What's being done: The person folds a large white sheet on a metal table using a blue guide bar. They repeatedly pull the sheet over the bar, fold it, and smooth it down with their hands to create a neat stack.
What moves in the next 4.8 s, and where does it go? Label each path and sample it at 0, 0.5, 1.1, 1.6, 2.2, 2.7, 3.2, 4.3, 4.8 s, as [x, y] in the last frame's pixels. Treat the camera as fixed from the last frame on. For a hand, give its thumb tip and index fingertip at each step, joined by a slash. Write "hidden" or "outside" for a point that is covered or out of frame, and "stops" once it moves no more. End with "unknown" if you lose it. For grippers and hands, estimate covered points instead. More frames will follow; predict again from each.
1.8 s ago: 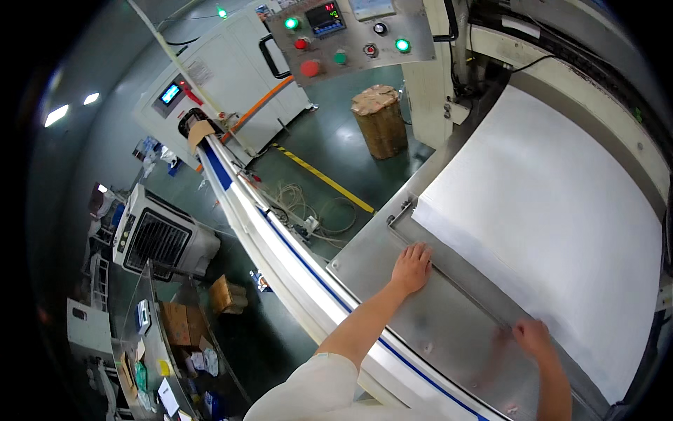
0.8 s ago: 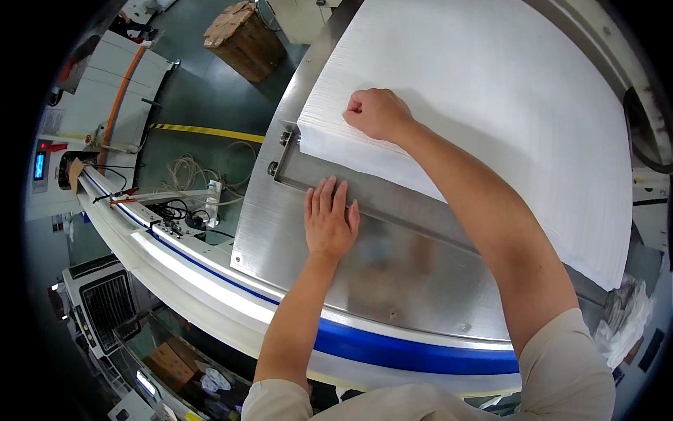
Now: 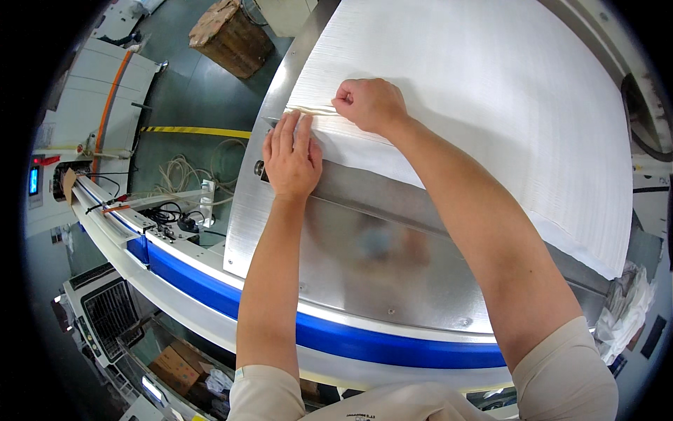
bundle of folded white sheets: [402, 160] [397, 164] [406, 176] [409, 180] [487, 212] [530, 238] [526, 237] [441, 359] [461, 352]
left hand: [312, 139]/[309, 114] [312, 149]/[305, 129] [310, 157]/[303, 138] [305, 161]/[302, 143] [276, 137]/[282, 129] [258, 123]/[253, 122] [248, 123]/[256, 118] [219, 300]/[215, 294] [274, 324]/[262, 308]
right hand: [342, 101]/[345, 102] [342, 100]/[344, 101] [339, 110]/[348, 101] [351, 125]/[356, 125] [585, 243]/[582, 253] [607, 265]/[606, 269] [614, 284]/[612, 279] [577, 358]/[577, 357] [560, 357]/[560, 348]

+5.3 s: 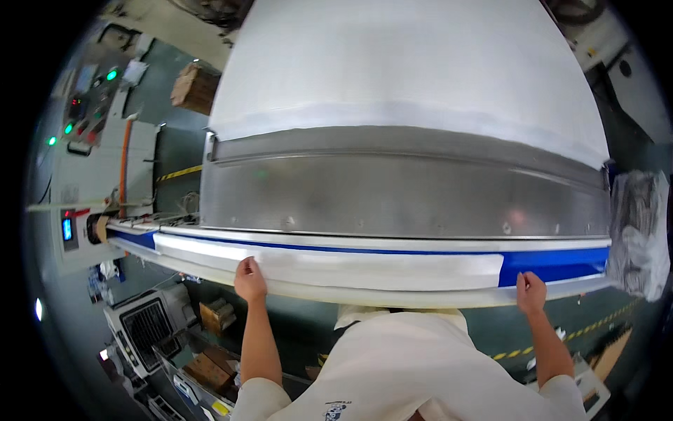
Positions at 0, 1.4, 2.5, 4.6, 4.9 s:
left hand: [251, 261]/[251, 260] [330, 330]/[329, 327] [332, 326]/[333, 323] [252, 154]/[246, 146] [247, 150]/[239, 141]
right hand: [524, 273]/[526, 281] [420, 301]/[423, 295] [407, 299]/[411, 295] [239, 111]/[244, 110] [241, 109]/[246, 107]

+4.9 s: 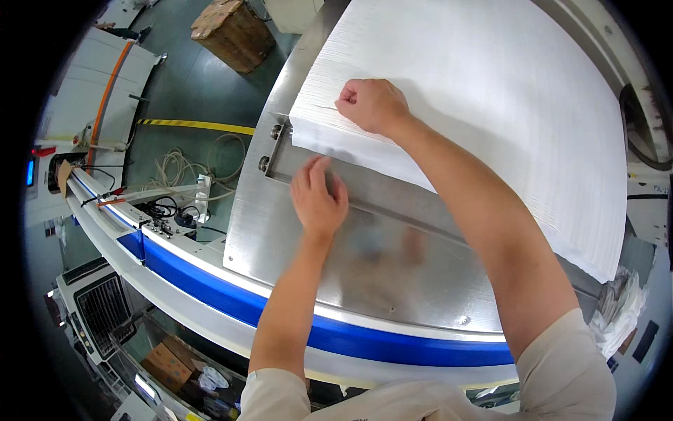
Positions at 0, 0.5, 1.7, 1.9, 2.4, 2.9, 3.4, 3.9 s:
bundle of folded white sheets: [405, 160] [400, 158] [538, 231] [519, 229] [427, 227] [544, 235] [498, 341] [457, 361]
left hand: [333, 176]/[326, 158] [315, 136]/[312, 116] [275, 129]/[274, 121] [276, 129]/[274, 136] [277, 151]/[282, 145] [240, 134]/[246, 125] [209, 283]/[215, 275] [221, 300]/[215, 296]
right hand: [343, 104]/[350, 104] [343, 101]/[345, 102] [591, 253]/[594, 253] [596, 271]/[599, 266] unknown

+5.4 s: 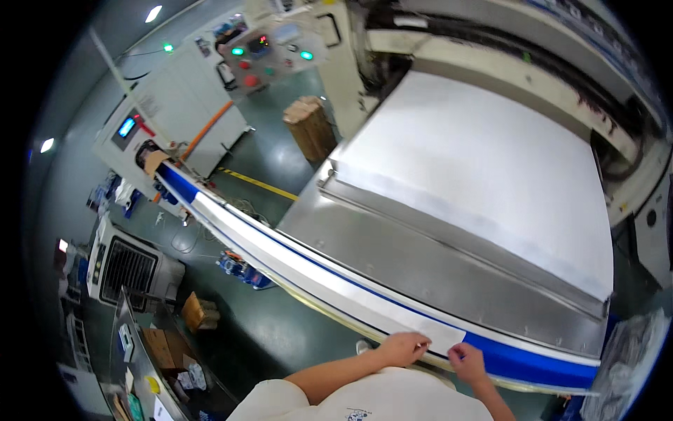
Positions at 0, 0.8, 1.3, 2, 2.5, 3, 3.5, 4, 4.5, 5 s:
left hand: [424, 348]/[426, 343] [366, 356]/[367, 353] [372, 353]/[369, 354] [373, 352]/[371, 353] [375, 350]/[371, 352] [382, 351]/[380, 351] [434, 329]/[429, 337] [442, 312]/[441, 317] [412, 267]/[412, 271] [337, 176]/[335, 159]
right hand: [450, 354]/[452, 353] [386, 366]/[391, 364] [372, 358]/[381, 357] [375, 357]/[382, 356] [375, 356]/[384, 356] [384, 356]/[388, 354] [434, 336]/[428, 340] [443, 313]/[439, 319] [419, 274]/[417, 280] [385, 208]/[387, 213]

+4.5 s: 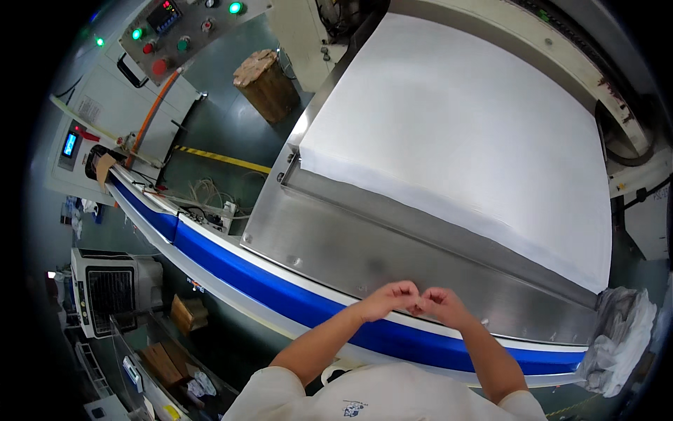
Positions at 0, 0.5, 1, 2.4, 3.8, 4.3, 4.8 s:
loose white sheet: hidden [412, 194] [409, 200] [510, 247] [479, 303] [468, 323] hidden
left hand: [412, 297]/[411, 300] [302, 169]/[297, 148] [288, 171]/[294, 155] [268, 159]/[262, 150] [240, 258]/[235, 244] [440, 339]/[446, 329] [418, 315]/[419, 308]
right hand: [419, 303]/[416, 306] [370, 214]/[373, 216] [411, 202]/[415, 198] [578, 266]/[576, 271] [579, 346]/[581, 343] [453, 348]/[459, 321] [592, 396]/[592, 390]

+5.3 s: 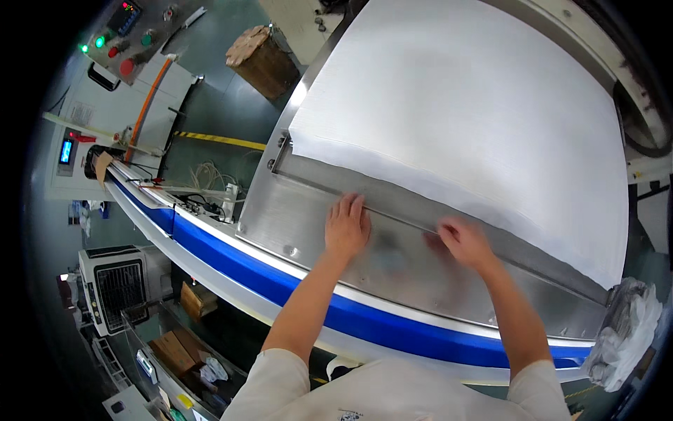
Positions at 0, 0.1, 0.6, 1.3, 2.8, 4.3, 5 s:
bundle of folded white sheets: [442, 189] [442, 189] [442, 189] [379, 167] [429, 198] [509, 238] [426, 359]
left hand: [365, 216]/[362, 200] [357, 208]/[353, 193] [359, 210]/[353, 194] [310, 144]/[307, 126] [294, 163]/[298, 147] [239, 134]/[249, 128] [233, 279]/[232, 277]
right hand: [444, 230]/[445, 229] [403, 191]/[405, 190] [327, 124]/[329, 125] [330, 120]/[332, 121] [380, 163]/[388, 170] [627, 301]/[627, 290] [578, 370]/[579, 373]

